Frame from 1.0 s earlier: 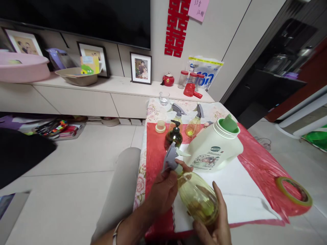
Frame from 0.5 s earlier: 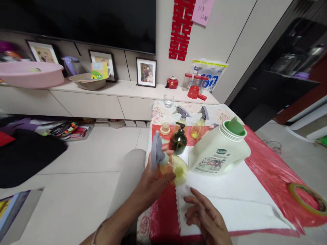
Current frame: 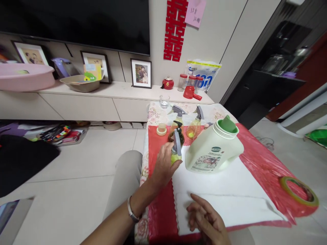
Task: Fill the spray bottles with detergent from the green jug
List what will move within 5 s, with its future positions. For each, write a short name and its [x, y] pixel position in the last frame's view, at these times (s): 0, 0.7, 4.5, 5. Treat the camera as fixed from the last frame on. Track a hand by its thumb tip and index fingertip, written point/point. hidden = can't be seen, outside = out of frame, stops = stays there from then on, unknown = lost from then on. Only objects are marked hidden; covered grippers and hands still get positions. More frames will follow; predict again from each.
left hand: [179, 159]/[174, 143] [176, 166]/[170, 145] [183, 189]/[184, 189] unknown

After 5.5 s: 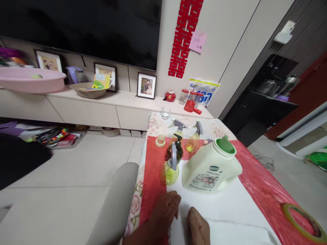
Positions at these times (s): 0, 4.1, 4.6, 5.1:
yellow translucent spray bottle: [171, 173] hidden [205, 222] [200, 210]
grey trigger spray head: [174, 157] [159, 166] stops
left hand: [178, 195]/[177, 215] [173, 170]/[170, 173] [207, 240]/[200, 196] [209, 237]/[197, 185]

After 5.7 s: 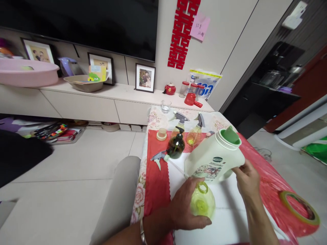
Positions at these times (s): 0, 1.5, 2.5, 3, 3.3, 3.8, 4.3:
yellow translucent spray bottle: [202, 201] [209, 178] [201, 170] [210, 176] [204, 176] [201, 171] [202, 171]
pale green detergent jug: [216, 159] [305, 194] hidden hidden hidden [265, 194] [255, 192]
left hand: [209, 230]/[202, 180] [209, 191]/[205, 164] [205, 180]/[195, 157] [217, 188]/[206, 162] [206, 187]/[202, 162] [203, 181]/[198, 158] [202, 180]/[199, 158]
right hand: [229, 163]/[232, 156] [326, 198]/outside unknown

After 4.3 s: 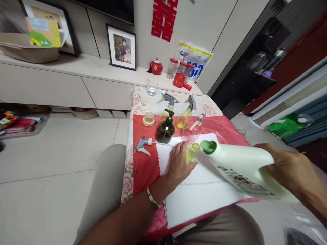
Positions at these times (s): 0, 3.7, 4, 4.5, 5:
pale green detergent jug: [241, 169] [251, 167] stops
right hand: [264, 164]/[254, 149] [272, 157]/[260, 146] stops

